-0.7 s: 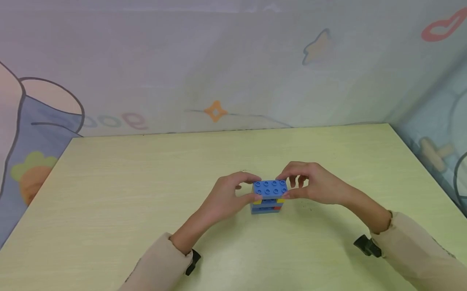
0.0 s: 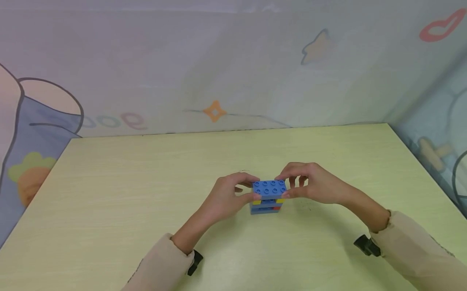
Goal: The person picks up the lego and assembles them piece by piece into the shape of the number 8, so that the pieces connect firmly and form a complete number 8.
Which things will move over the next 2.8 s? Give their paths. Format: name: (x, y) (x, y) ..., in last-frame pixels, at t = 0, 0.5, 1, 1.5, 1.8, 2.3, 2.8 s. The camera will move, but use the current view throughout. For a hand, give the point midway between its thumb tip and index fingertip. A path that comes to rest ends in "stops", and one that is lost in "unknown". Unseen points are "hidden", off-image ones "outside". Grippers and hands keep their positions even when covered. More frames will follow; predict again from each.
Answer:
blue, yellow and red lego figure-8 assembly: (267, 198) (267, 199) (268, 199) (268, 199) (268, 199) (267, 195) (260, 191)
left hand: (257, 186) (257, 187) (257, 188) (257, 187) (257, 187) (255, 182) (241, 168)
right hand: (274, 187) (275, 188) (276, 189) (275, 188) (276, 187) (276, 180) (271, 176)

